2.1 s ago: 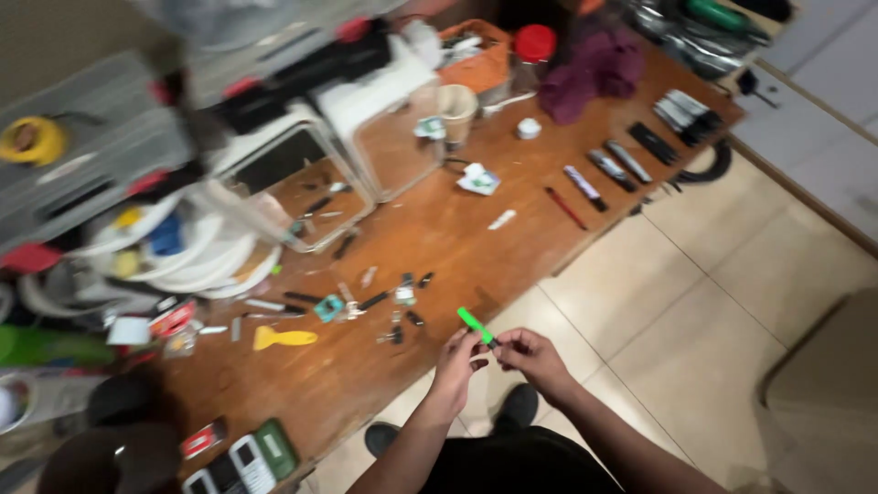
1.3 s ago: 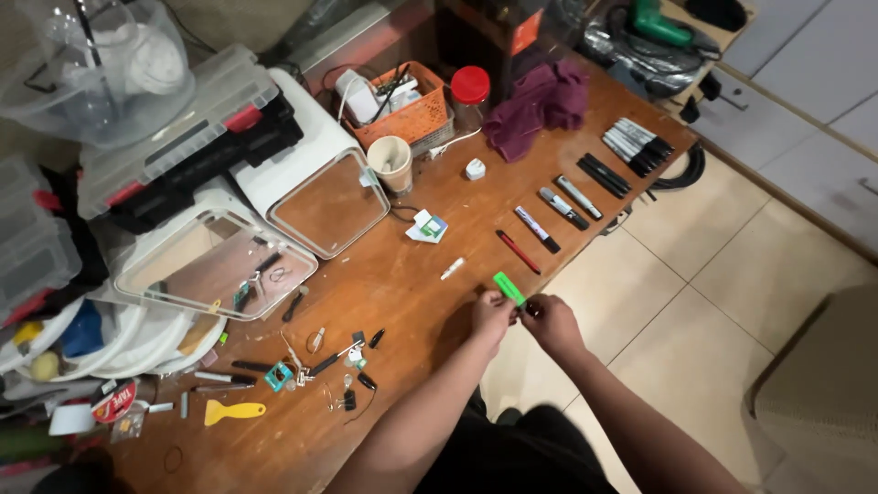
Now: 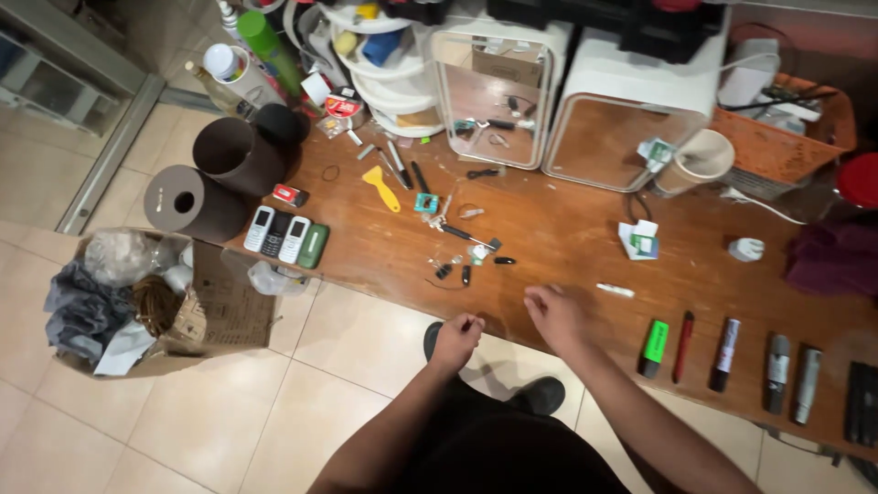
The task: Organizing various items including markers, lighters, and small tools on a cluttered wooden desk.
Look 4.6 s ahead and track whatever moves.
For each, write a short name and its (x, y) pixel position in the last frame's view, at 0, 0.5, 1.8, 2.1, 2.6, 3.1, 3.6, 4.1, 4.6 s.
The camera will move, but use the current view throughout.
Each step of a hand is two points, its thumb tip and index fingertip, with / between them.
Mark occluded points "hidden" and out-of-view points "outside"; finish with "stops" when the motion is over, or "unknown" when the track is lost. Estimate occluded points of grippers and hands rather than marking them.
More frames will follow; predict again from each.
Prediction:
black-handled metal tool: (460, 233) (460, 233) (652, 260) (787, 163) (704, 119) (704, 119) hidden hidden hidden
small black cap: (503, 261) (503, 261) (503, 261) (503, 261) (503, 261) (503, 261) (501, 263) (512, 283) (514, 295)
left hand: (482, 322)/(482, 329) (429, 308)/(431, 314) (620, 266)/(619, 266) (637, 247)/(634, 229) (610, 275)/(606, 261) (520, 307)/(517, 300) (451, 271)/(446, 266) (471, 275)/(465, 269) (460, 262)/(462, 273)
right hand: (528, 301)/(530, 292) (488, 249)/(491, 246) (637, 263)/(639, 254) (776, 160)/(767, 165) (670, 211)/(682, 201) (534, 296)/(534, 288) (498, 266)/(498, 254) (503, 285)/(504, 281) (493, 280)/(497, 274)

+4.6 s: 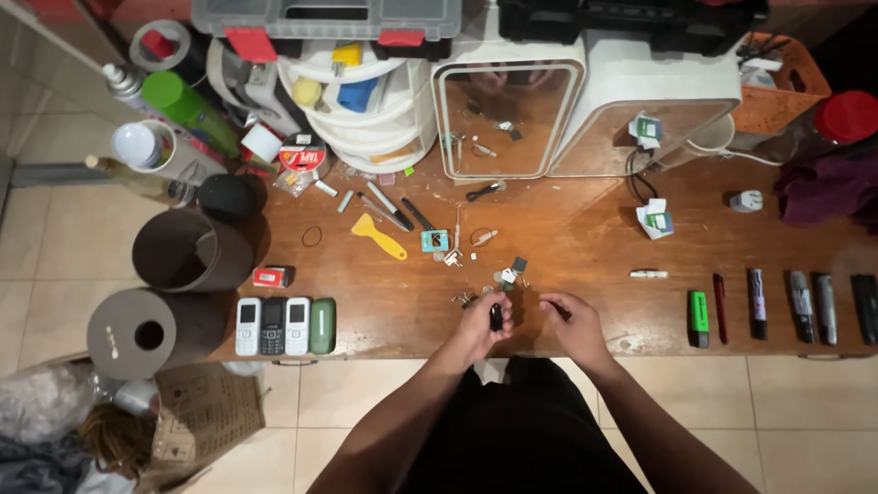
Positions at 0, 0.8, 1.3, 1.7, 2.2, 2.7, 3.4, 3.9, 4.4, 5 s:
small black plastic piece: (495, 317) (458, 353) (433, 378) (340, 448) (369, 422) (443, 365) (467, 351) (464, 353) (390, 399) (337, 413)
small white plastic piece: (508, 276) (505, 278) (440, 384) hidden hidden hidden (469, 360) (466, 362) hidden hidden
small green and white SIM card: (508, 287) (508, 287) (508, 287) (508, 287) (508, 287) (508, 287) (516, 294) (502, 304) (387, 327) (329, 322)
left hand: (499, 295)/(505, 305) (436, 376)/(448, 393) (417, 356)/(437, 357) (334, 421)/(341, 438) (366, 398)/(372, 415) (443, 343)/(451, 356) (467, 330)/(475, 341) (464, 332)/(473, 342) (381, 382)/(394, 387) (326, 395)/(338, 401)
right hand: (544, 305)/(543, 298) (505, 281)/(504, 274) (461, 344)/(455, 336) (471, 341)/(472, 335) (504, 295)/(508, 279) (505, 300)/(505, 290) (528, 295)/(520, 296) (512, 309)/(508, 304) (383, 329)/(382, 325) (320, 327)/(321, 322)

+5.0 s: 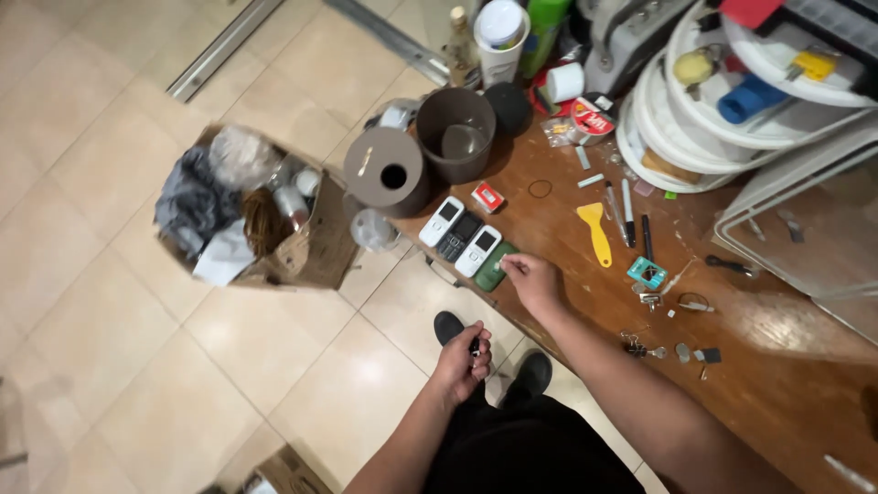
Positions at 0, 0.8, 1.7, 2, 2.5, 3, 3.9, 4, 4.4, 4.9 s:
small black plastic piece: (475, 344) (512, 338) (459, 359) (398, 323) hidden hidden hidden hidden (227, 120) (217, 116)
small white plastic piece: hidden hidden (461, 370) (402, 334) hidden hidden hidden hidden hidden hidden
teal memory card package: (646, 272) (645, 276) (612, 273) (450, 291) (334, 282) (298, 235) (278, 144) (271, 133) (266, 114) (263, 121)
left hand: (477, 324)/(483, 337) (522, 320)/(523, 335) (464, 335)/(469, 348) (394, 300)/(411, 308) (313, 258)/(328, 260) (277, 211)/(299, 205) (262, 122)/(289, 124) (247, 111)/(275, 110) (220, 99)/(246, 93) (232, 118)/(253, 111)
right hand: (504, 264)/(506, 260) (655, 289)/(662, 272) (612, 291)/(616, 282) (464, 301)/(467, 295) (377, 273)/(377, 269) (328, 249)/(330, 248) (242, 146)/(260, 117) (242, 136)/(257, 112) (252, 114)/(259, 107) (230, 129)/(233, 116)

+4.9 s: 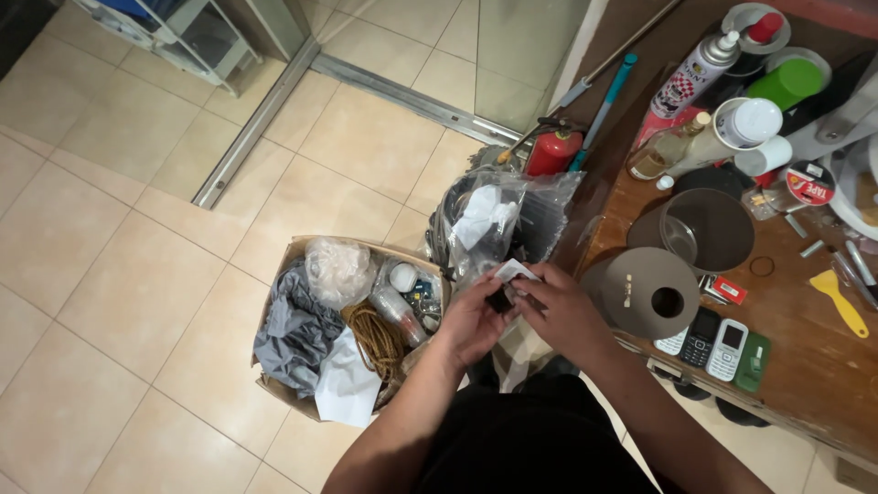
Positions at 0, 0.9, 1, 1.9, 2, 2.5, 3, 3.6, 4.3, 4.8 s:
small black plastic piece: (496, 287) (478, 287) (479, 288) (560, 366) (561, 364) (533, 351) hidden hidden hidden hidden
teal memory card package: (514, 272) (489, 266) (489, 267) (579, 371) (578, 369) (547, 353) (499, 331) hidden hidden hidden
left hand: (492, 279)/(508, 265) (473, 261)/(510, 255) (474, 261)/(511, 255) (572, 354)/(584, 358) (572, 355)/(583, 357) (544, 343)/(549, 344) (497, 315)/(502, 318) (504, 349)/(502, 361) outside outside
right hand: (518, 300)/(515, 283) (511, 313)/(510, 307) (512, 314)/(509, 306) (747, 395)/(739, 387) (754, 384)/(749, 379) (692, 393)/(681, 386) (554, 390)/(550, 382) (597, 407)/(592, 399) outside outside

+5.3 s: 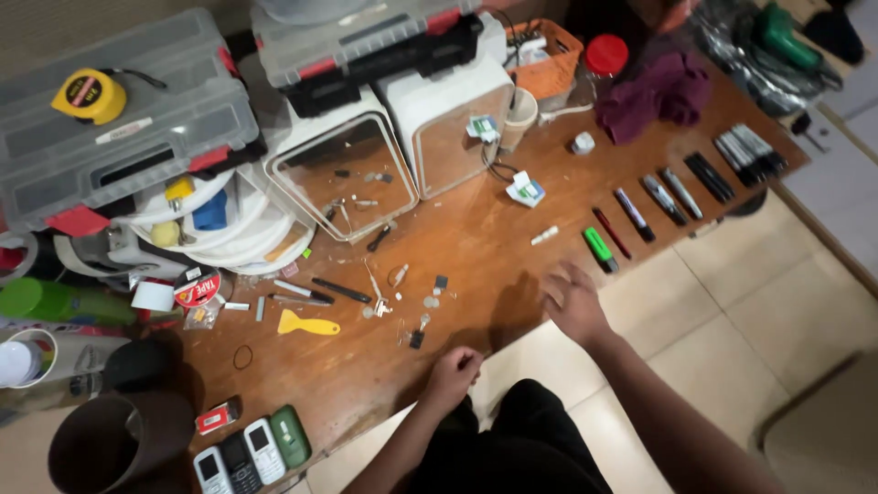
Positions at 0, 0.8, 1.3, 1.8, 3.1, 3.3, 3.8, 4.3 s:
pale blue paper packet: (520, 193) (461, 305) (483, 356) (479, 320) (431, 378) (424, 393) (404, 429) (411, 397)
green and white SIM holder card: (530, 192) (530, 192) (522, 200) hidden hidden hidden hidden (403, 391)
left hand: (478, 359)/(480, 362) (467, 280)/(459, 277) (473, 318)/(484, 328) (458, 302)/(474, 290) (389, 354)/(402, 364) (377, 367)/(387, 384) (356, 400)/(364, 416) (363, 382)/(373, 385)
right hand: (546, 296)/(548, 276) (502, 328)/(486, 317) (528, 207)/(523, 187) (499, 303)/(495, 304) (422, 366)/(418, 369) (410, 306)/(403, 298) (386, 307)/(389, 303) (393, 372)/(392, 366)

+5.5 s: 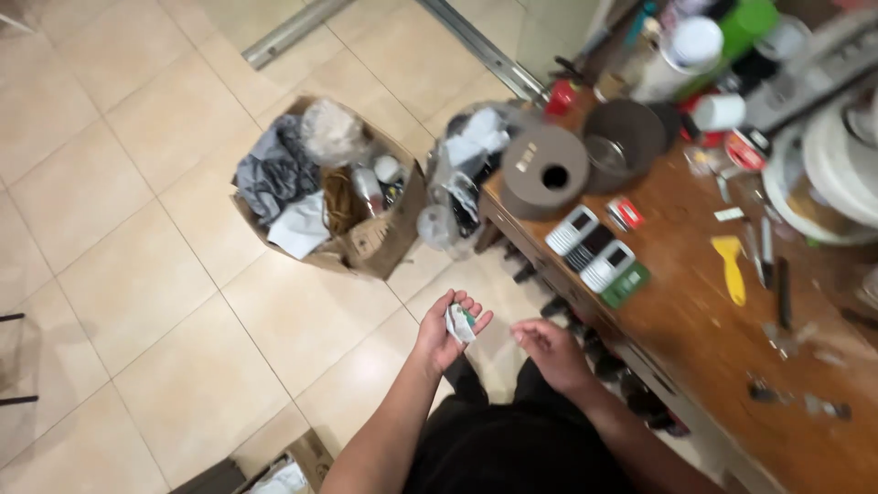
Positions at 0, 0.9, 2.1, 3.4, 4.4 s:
pale blue paper packet: (458, 324) (437, 181) hidden hidden hidden
black binder clip: (761, 392) (761, 392) (761, 392) (763, 419) (787, 387)
left hand: (452, 291)/(461, 297) (435, 154)/(446, 153) (541, 322)/(537, 335) (776, 405)/(773, 409) (822, 399)/(826, 381)
right hand: (519, 337)/(513, 331) (457, 248)/(453, 249) (563, 375)/(564, 369) (806, 458)/(813, 444) (840, 421)/(821, 405)

